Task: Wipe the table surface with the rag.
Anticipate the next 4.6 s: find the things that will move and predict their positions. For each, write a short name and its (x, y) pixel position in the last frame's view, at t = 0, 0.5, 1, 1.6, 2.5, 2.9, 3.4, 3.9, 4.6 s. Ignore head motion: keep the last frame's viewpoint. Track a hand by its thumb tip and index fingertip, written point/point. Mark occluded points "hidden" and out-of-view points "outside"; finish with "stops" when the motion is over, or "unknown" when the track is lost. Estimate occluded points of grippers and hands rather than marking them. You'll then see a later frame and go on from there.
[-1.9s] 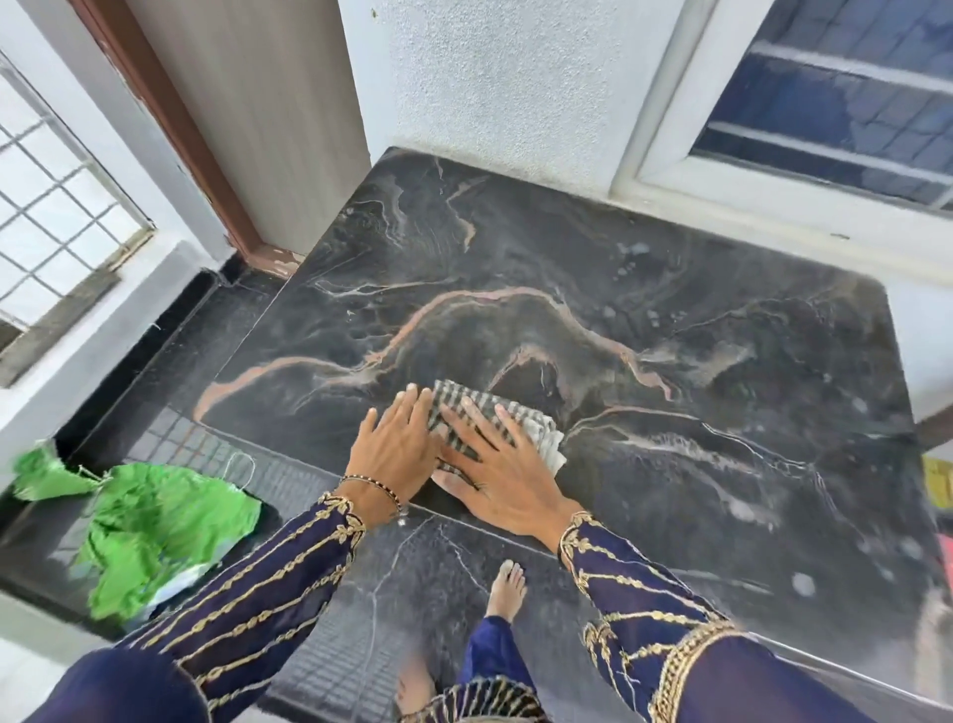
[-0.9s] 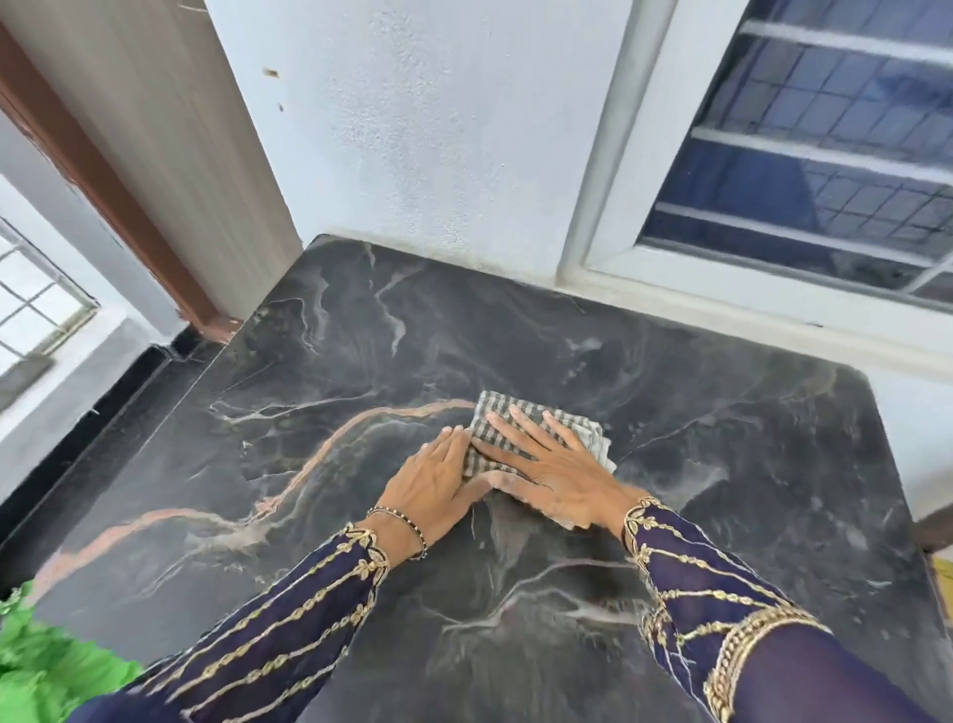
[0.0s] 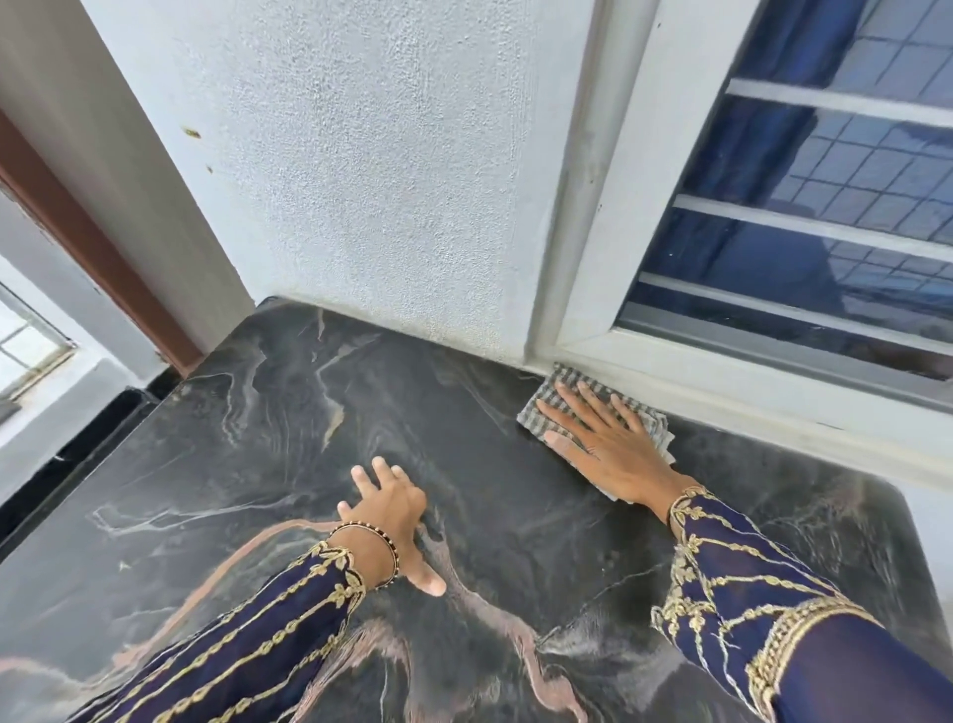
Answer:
checkered rag: (596, 422) (573, 534) outside outside (664, 460) (697, 451) (736, 526) outside outside
left hand: (437, 595)/(391, 464) (442, 587)/(410, 495) outside outside (612, 652)/(562, 527) (611, 653)/(560, 531) (614, 653)/(564, 536) outside outside
right hand: (555, 436)/(543, 396) (520, 555)/(514, 501) outside outside (624, 475)/(604, 433) (658, 467)/(639, 423) (686, 551)/(668, 493) outside outside

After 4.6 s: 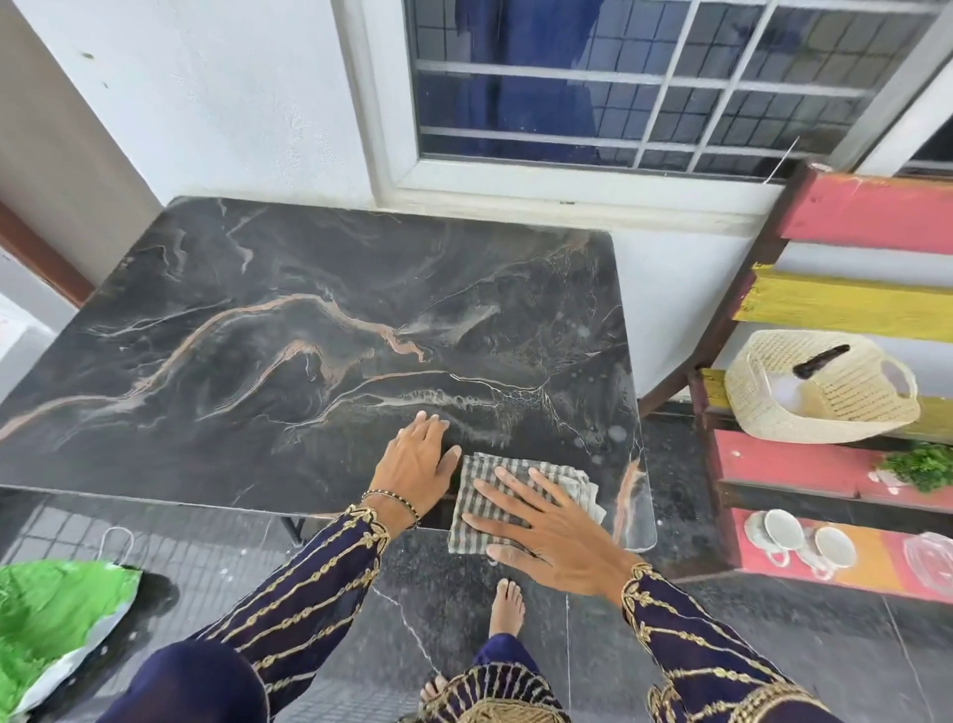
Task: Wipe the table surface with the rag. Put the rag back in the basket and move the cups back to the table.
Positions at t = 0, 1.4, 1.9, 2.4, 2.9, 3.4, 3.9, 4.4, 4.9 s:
checkered rag: (520, 502) (555, 263) (575, 264) (578, 342) (587, 476) (602, 549) (727, 506) (837, 424) (817, 395)
left hand: (454, 444)/(442, 420) (531, 322)/(489, 274) (532, 324)/(490, 272) (538, 326)/(517, 299) (522, 466)/(518, 435) (586, 484)/(584, 459) (745, 448)/(744, 442) (838, 437)/(828, 430) (800, 465)/(787, 465)
right hand: (493, 542)/(466, 508) (544, 240)/(525, 232) (574, 254)/(563, 236) (577, 346)/(565, 320) (589, 515)/(570, 478) (643, 600)/(610, 564) (833, 476)/(791, 473) (934, 370)/(910, 390) (896, 373)/(889, 377)

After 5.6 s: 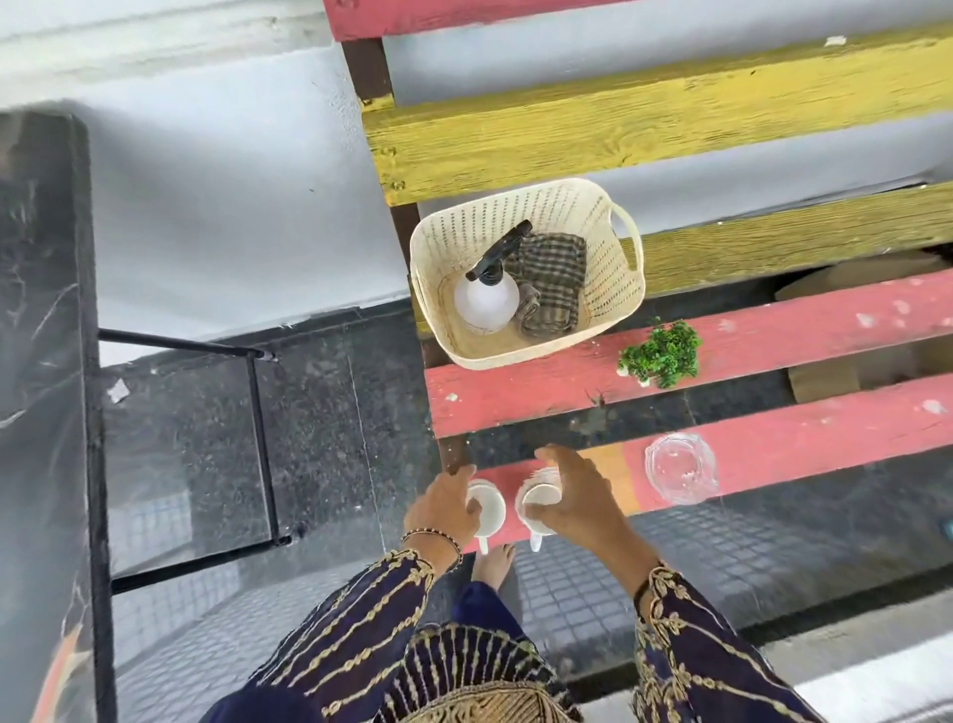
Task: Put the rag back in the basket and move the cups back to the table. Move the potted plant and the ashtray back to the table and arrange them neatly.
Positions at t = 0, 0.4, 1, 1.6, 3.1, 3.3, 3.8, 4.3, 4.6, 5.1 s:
white cup: (484, 510) (483, 509) (322, 450) outside outside stops
white cup: (541, 505) (536, 504) (435, 430) outside outside stops
small potted plant: (663, 355) (663, 355) (663, 355) (663, 355) (663, 355) (663, 355) (663, 355) (663, 355) (671, 354) (654, 375)
clear glass ashtray: (681, 467) (681, 467) (681, 467) (681, 467) (681, 467) (681, 467) (681, 467) (681, 467) (673, 459) (662, 463)
left hand: (476, 497)/(472, 460) (463, 500)/(470, 468) (285, 458)/(304, 412) outside outside outside (218, 476)/(233, 452) (557, 454)/(564, 410) (633, 374)/(683, 338) (621, 387)/(639, 383)
right hand: (521, 506)/(537, 450) (520, 526)/(529, 470) (391, 473)/(410, 382) outside outside outside (300, 481)/(344, 432) (634, 476)/(674, 452) (631, 472)/(674, 419) (626, 488)/(655, 433)

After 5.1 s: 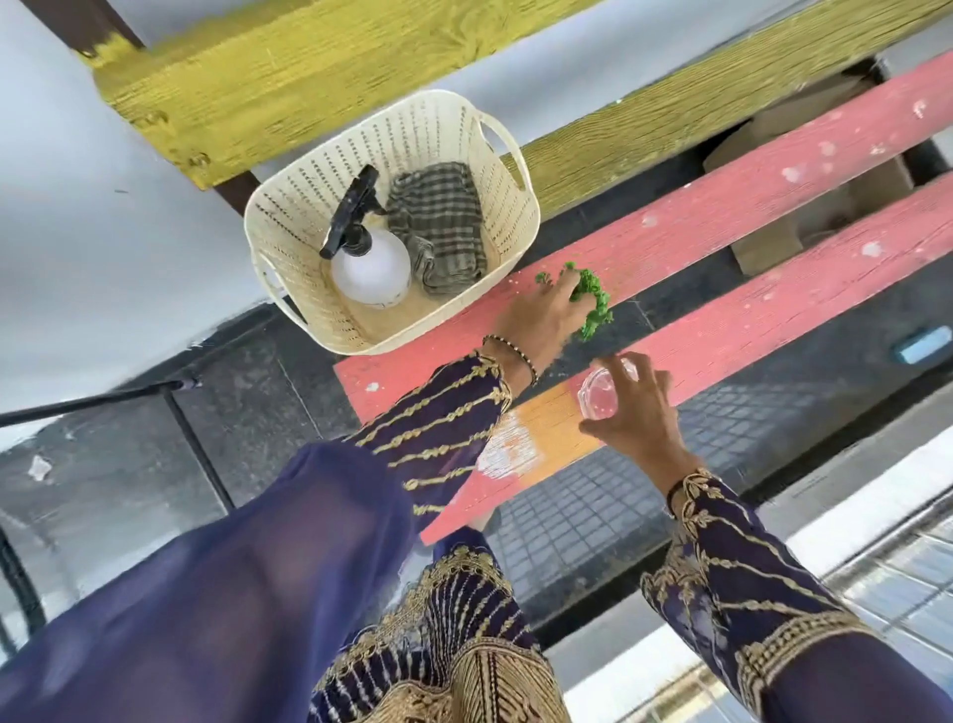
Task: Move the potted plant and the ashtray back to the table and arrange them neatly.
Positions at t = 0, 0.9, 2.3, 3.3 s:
small potted plant: (584, 300) outside outside outside
clear glass ashtray: (610, 394) outside outside hidden
left hand: (545, 330)/(563, 319) outside outside outside
right hand: (581, 429)/(598, 363) outside outside outside

